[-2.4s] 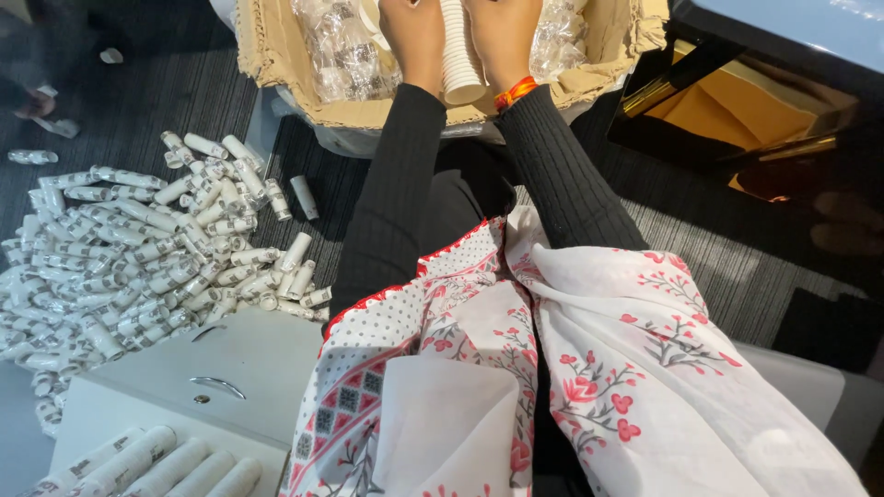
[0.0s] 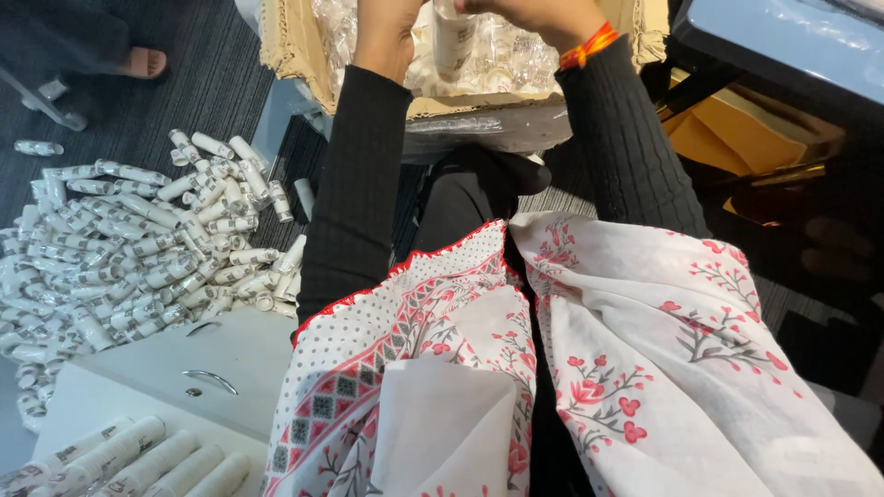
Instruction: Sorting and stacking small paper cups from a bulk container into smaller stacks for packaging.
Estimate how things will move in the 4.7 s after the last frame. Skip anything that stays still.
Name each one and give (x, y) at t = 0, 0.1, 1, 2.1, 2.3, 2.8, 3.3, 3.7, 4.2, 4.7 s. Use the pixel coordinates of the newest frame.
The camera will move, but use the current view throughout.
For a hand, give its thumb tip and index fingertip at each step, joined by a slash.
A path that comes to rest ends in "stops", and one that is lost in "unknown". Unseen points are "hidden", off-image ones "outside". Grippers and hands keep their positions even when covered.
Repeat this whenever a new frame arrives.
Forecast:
plastic-sleeved stack of paper cups: hidden (454, 30) (464, 22) (828, 57) (877, 33) (852, 4) stops
unwrapped stack of paper cups: hidden hidden hidden hidden hidden hidden hidden outside outside (364, 3)

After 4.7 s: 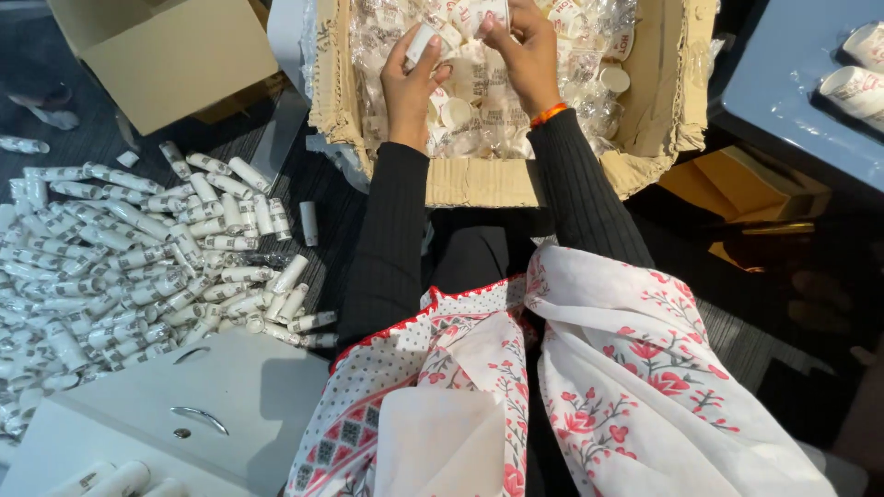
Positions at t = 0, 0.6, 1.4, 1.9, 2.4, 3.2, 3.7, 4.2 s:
left hand: (433, 41)/(420, 21) (436, 41)/(427, 32) (453, 47)/(444, 24) (428, 40)/(419, 22) (440, 41)/(431, 31) (435, 38)/(428, 27) (433, 38)/(429, 26) (444, 46)/(433, 27)
right hand: (481, 26)/(478, 29) (457, 77)/(456, 58) (492, 23)/(491, 1) (464, 77)/(444, 72) unknown

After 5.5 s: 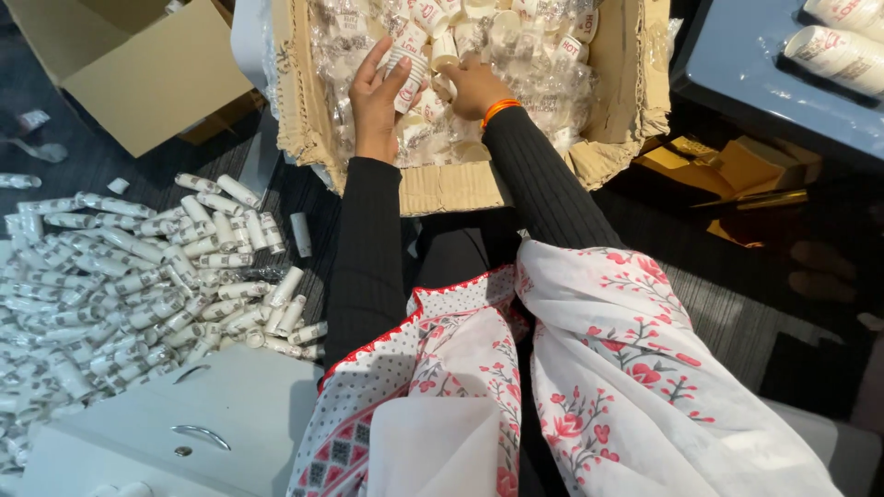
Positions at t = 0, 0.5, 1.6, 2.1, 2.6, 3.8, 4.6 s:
unwrapped stack of paper cups: (403, 76) (413, 81) (413, 77) (391, 79) (404, 80) (408, 87) (407, 101)
left hand: (406, 61)/(390, 37) (408, 55)/(406, 39) (406, 57)/(405, 46) (383, 52)/(386, 41) (391, 50)/(397, 48) (413, 56)/(407, 46) (406, 65)/(410, 71)
right hand: (461, 98)/(443, 69) (454, 88)/(450, 71) (435, 42)/(412, 35) (452, 86)/(443, 70) (457, 70)/(442, 41) (445, 42)/(448, 38) (429, 75)/(430, 68)

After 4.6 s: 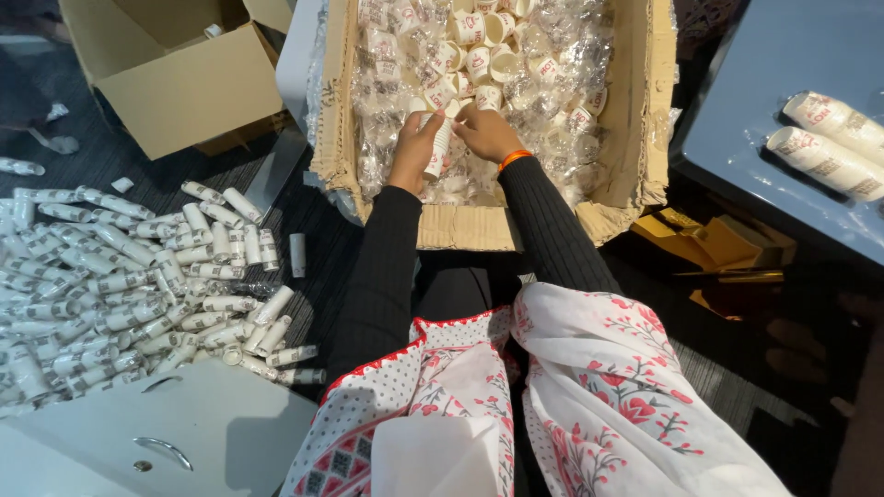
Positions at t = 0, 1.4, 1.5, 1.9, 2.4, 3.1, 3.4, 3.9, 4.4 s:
unwrapped stack of paper cups: (435, 144) (449, 145) (447, 142) (409, 122) (426, 125) (430, 124) (433, 127) (453, 141) (447, 134)
white paper cup with red print: hidden hidden hidden hidden hidden hidden (456, 112) (481, 93) hidden
left hand: (440, 113)/(441, 118) (459, 111)/(461, 118) (457, 110)/(459, 115) (395, 91)/(406, 90) (413, 94)/(421, 91) (418, 96)/(428, 95) (426, 100)/(433, 97) (458, 117)/(461, 108) (447, 108)/(448, 90)
right hand: (456, 123)/(457, 117) (463, 116)/(445, 110) (466, 107)/(448, 102) (472, 163)/(460, 141) (455, 147)/(445, 129) (464, 158)/(449, 138) (464, 141)/(463, 122) (494, 77)/(486, 78) (465, 95)/(454, 93)

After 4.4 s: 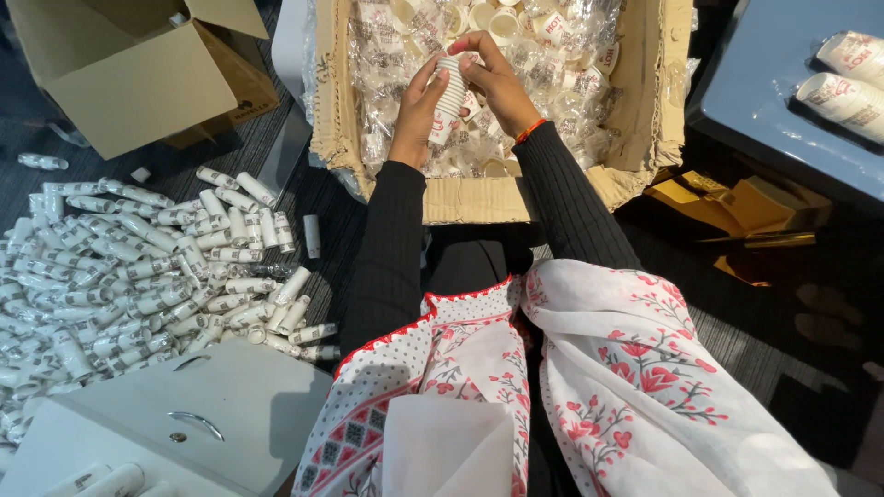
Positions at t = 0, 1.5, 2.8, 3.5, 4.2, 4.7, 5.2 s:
unwrapped stack of paper cups: (447, 99) (463, 115) (454, 112) (447, 117) (455, 124) (439, 106) (453, 104)
left hand: (446, 71)/(447, 52) (471, 95)/(473, 75) (453, 72)/(460, 49) (437, 74)/(446, 60) (472, 94)/(456, 55) (438, 69)/(434, 47) (465, 82)/(439, 39)
right hand: (465, 56)/(453, 55) (485, 77)/(482, 77) (494, 40)/(489, 58) (483, 90)/(468, 66) (478, 46)/(494, 66) (476, 63)/(483, 40) (473, 48)/(470, 28)

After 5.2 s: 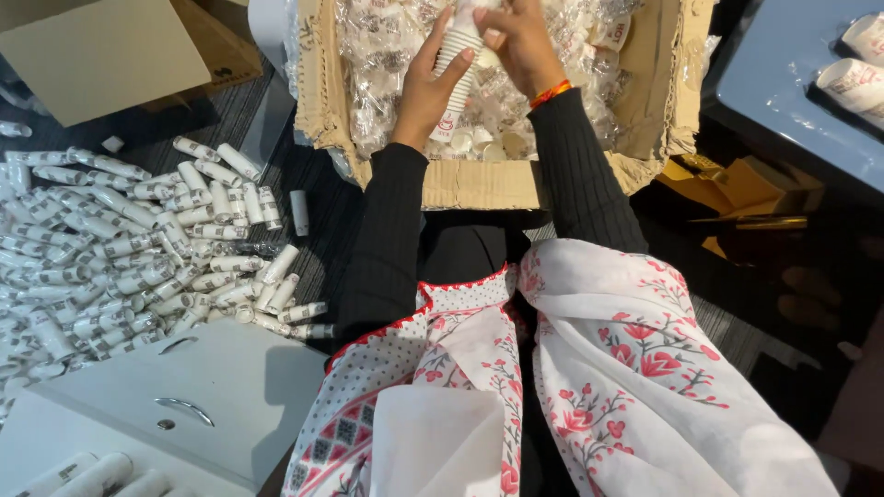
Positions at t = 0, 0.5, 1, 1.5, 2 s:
left hand: (469, 56)/(442, 7) (450, 42)/outside (471, 55)/(454, 10) (469, 51)/(450, 11) (442, 39)/(424, 0)
right hand: (478, 19)/outside (487, 80)/(487, 78) (499, 12)/(490, 11) (485, 10)/(465, 1) outside/(573, 1)

